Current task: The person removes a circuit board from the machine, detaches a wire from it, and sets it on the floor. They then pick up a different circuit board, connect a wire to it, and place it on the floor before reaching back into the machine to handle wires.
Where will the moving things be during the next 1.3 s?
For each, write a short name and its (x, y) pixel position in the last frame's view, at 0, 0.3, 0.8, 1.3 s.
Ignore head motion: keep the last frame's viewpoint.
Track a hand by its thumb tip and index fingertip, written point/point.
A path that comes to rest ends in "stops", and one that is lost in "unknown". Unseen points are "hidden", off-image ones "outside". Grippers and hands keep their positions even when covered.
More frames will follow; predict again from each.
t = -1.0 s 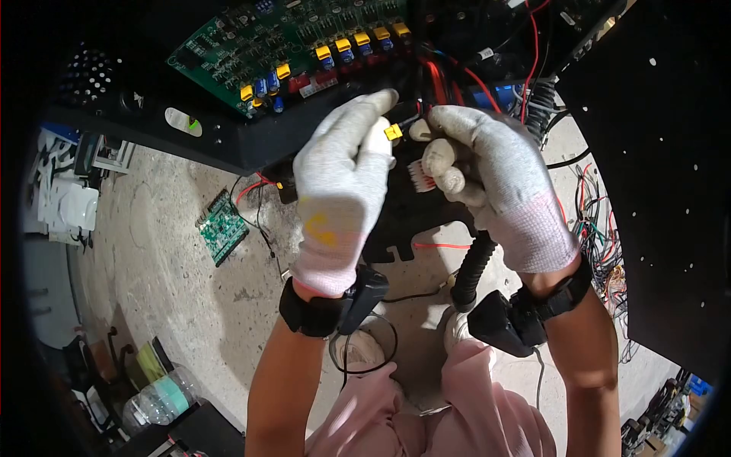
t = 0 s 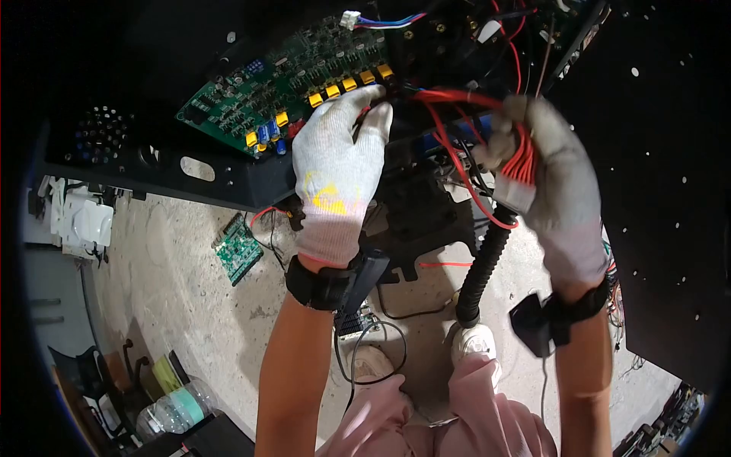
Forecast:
red wire bundle with white connector: (521, 146) (525, 104) (521, 88) (526, 97)
left hand: (382, 109)/(370, 94) (382, 102)/(370, 97) (416, 91)/(404, 96) (414, 183)/(416, 170)
right hand: (517, 124)/(497, 118) (545, 69)/(510, 72) (535, 49)/(496, 51) (539, 64)/(504, 70)

